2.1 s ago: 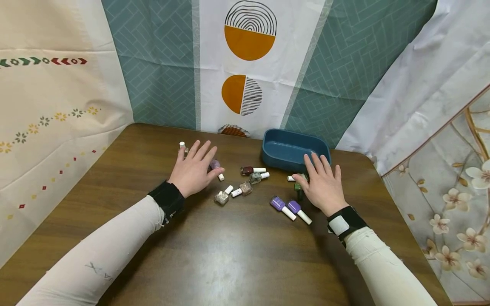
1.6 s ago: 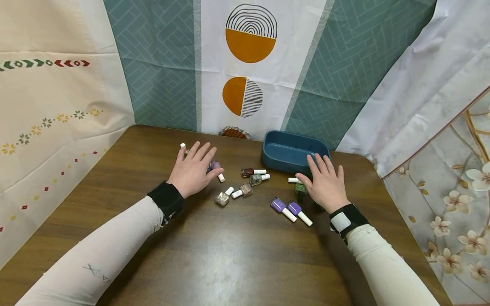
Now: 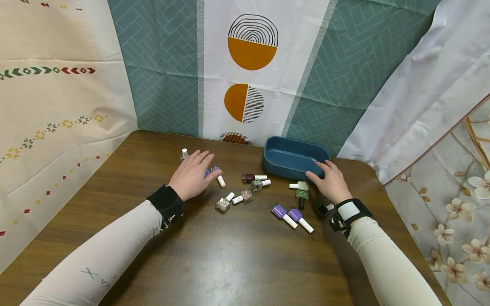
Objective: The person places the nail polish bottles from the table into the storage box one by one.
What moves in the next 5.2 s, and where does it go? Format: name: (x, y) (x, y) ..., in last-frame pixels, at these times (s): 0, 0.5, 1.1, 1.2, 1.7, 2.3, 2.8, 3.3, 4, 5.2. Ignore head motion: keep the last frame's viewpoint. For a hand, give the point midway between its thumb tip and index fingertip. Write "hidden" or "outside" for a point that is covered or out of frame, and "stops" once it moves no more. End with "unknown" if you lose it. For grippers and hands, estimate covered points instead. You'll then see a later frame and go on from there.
teal plastic storage box: (296, 159) (296, 159) (288, 159) (286, 159) (277, 159) (265, 158) (259, 157) (254, 156) stops
left hand: (214, 164) (214, 165) (216, 165) (217, 165) (219, 165) (226, 166) (233, 167) (236, 166) (231, 168) (231, 168)
right hand: (310, 168) (308, 174) (300, 173) (298, 173) (289, 173) (277, 172) (270, 172) (264, 171) stops

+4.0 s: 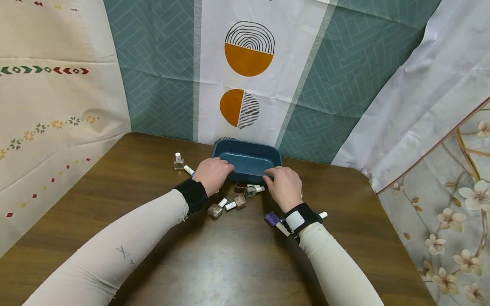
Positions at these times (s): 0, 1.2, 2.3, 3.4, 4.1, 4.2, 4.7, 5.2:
clear nail polish bottle with white cap: (178, 162) (178, 162) hidden (183, 164) (185, 159) (187, 157) (195, 148) (214, 146)
left hand: (225, 172) (225, 172) (208, 159) (177, 159) (179, 155) (180, 153) (187, 146) (205, 146)

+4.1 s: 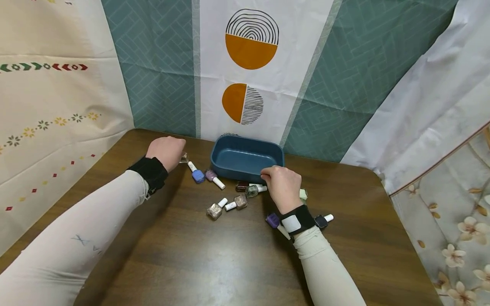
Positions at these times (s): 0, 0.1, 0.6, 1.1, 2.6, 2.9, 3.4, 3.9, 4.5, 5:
clear nail polish bottle with white cap: (184, 157) (185, 155) (192, 147) (212, 146) (235, 163) stops
left hand: (178, 153) (179, 151) (185, 145) (204, 144) (229, 161) (229, 161) (229, 163) (228, 164) stops

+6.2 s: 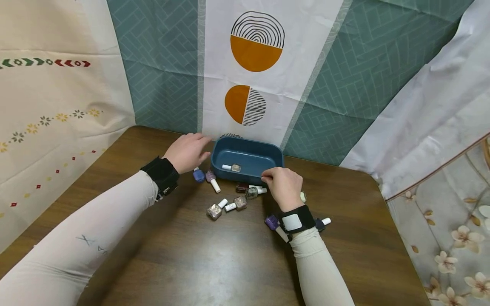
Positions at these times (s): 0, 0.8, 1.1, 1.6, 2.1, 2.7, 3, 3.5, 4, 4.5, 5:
blue nail polish bottle with white cap: (198, 174) (198, 173) (198, 172) (198, 173) (198, 175) (196, 173) (194, 171) (198, 165) (208, 161) (220, 159) (229, 158)
left hand: (208, 148) (199, 171) (199, 171) (198, 171) (199, 173) (198, 171) (196, 169) (201, 163) (210, 160) (223, 158) (231, 157)

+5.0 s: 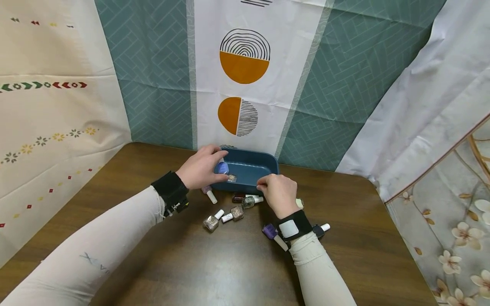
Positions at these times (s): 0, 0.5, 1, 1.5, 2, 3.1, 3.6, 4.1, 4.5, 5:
blue nail polish bottle with white cap: (222, 167) (227, 167) (230, 169) stops
left hand: (225, 165) (230, 163) (232, 165) (230, 167) (231, 170) (232, 172) (233, 172) (233, 172) (234, 169) (230, 163)

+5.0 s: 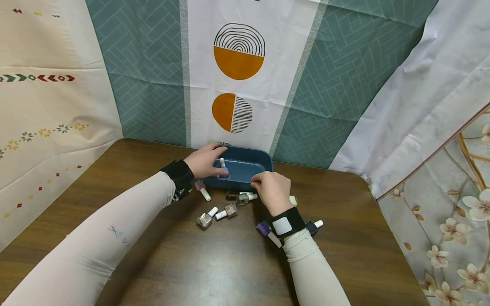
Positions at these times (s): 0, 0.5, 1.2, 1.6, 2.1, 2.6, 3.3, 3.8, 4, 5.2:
left hand: (224, 161) (220, 162) (208, 172) (204, 178) (207, 187) (207, 187) (211, 185) (211, 184) (211, 184) (200, 180)

